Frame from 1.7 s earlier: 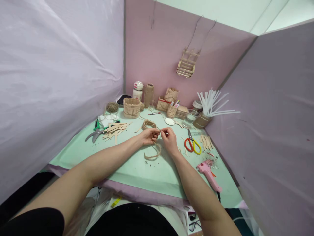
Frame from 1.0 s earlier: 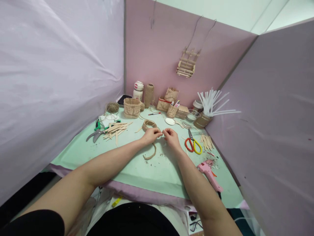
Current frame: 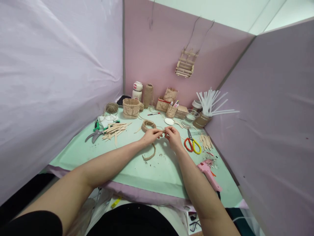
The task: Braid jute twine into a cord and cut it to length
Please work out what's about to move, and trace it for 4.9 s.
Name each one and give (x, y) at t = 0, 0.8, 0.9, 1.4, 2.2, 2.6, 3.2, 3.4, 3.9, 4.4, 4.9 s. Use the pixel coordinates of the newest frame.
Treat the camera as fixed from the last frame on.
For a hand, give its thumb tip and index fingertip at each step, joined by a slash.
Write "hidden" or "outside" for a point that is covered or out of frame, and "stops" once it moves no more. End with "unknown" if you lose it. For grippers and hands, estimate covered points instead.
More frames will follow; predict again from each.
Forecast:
braided jute cord: (155, 147) (155, 148) (155, 147) (156, 147) (157, 141) (169, 126) (205, 130) (210, 132) (209, 125) (174, 134) (169, 144)
coil of jute twine: (149, 126) (149, 126) (149, 126) (149, 126) (149, 127) (144, 126) (144, 117) (144, 110) (148, 120) stops
left hand: (163, 133)/(164, 134) (163, 135)/(163, 135) (163, 135)/(164, 135) (165, 135)/(165, 135) (151, 124)/(146, 121) (144, 121)/(144, 118) (148, 119)/(148, 118) (143, 114)/(145, 113) (139, 118)/(139, 116) (161, 125)/(161, 125) (166, 125)/(163, 130)
right hand: (166, 128)/(166, 130) (163, 130)/(163, 131) (163, 131)/(164, 131) (165, 128)/(165, 131) (172, 124)/(172, 125) (189, 120)/(189, 121) (227, 127)/(223, 130) (233, 131)/(229, 133) (224, 125)/(224, 127) (174, 123)/(173, 124) (168, 126)/(166, 127)

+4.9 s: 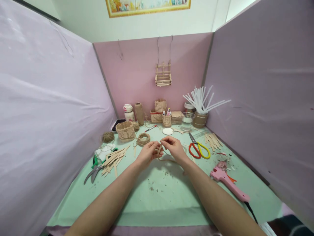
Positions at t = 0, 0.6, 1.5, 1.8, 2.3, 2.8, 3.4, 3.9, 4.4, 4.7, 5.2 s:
braided jute cord: (169, 161) (163, 167) (162, 164) (164, 163) (164, 163) (167, 166) (167, 164) (161, 157) (165, 164) (165, 166) (167, 168)
left hand: (159, 141)/(160, 146) (159, 144)/(159, 148) (161, 145)/(161, 146) (160, 145)/(160, 146) (161, 145)/(159, 146) (161, 146)/(160, 146) (160, 145)/(159, 145) (158, 147)/(157, 148) (161, 146)/(160, 148) (164, 149)/(163, 154) (164, 150)/(165, 149)
right hand: (162, 141)/(162, 143) (161, 142)/(160, 145) (162, 143)/(163, 145) (162, 143)/(162, 146) (161, 144)/(162, 147) (161, 144)/(161, 147) (162, 144)/(161, 145) (161, 147)/(160, 148) (161, 144)/(162, 146) (164, 143)/(164, 146) (167, 139)/(168, 142)

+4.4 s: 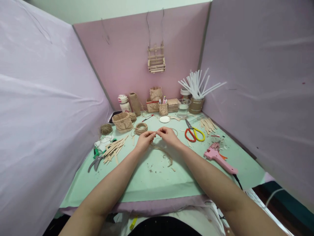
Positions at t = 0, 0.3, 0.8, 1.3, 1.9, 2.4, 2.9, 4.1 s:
right hand: (156, 132)/(158, 134) (159, 130)/(160, 133) (162, 126)/(163, 129) (159, 129)/(160, 131) (160, 126)/(158, 132) (159, 129)/(159, 132) (159, 128)/(161, 136) (158, 132)/(158, 134)

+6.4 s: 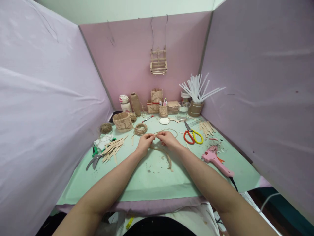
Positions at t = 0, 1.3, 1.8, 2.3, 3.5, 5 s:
left hand: (156, 136)/(156, 137) (155, 134)/(154, 135) (155, 134)/(154, 134) (160, 139)/(158, 144) (158, 136)/(158, 138) (154, 133)/(155, 134)
right hand: (157, 136)/(157, 138) (157, 134)/(157, 135) (156, 133)/(156, 135) (160, 132)/(160, 135) stops

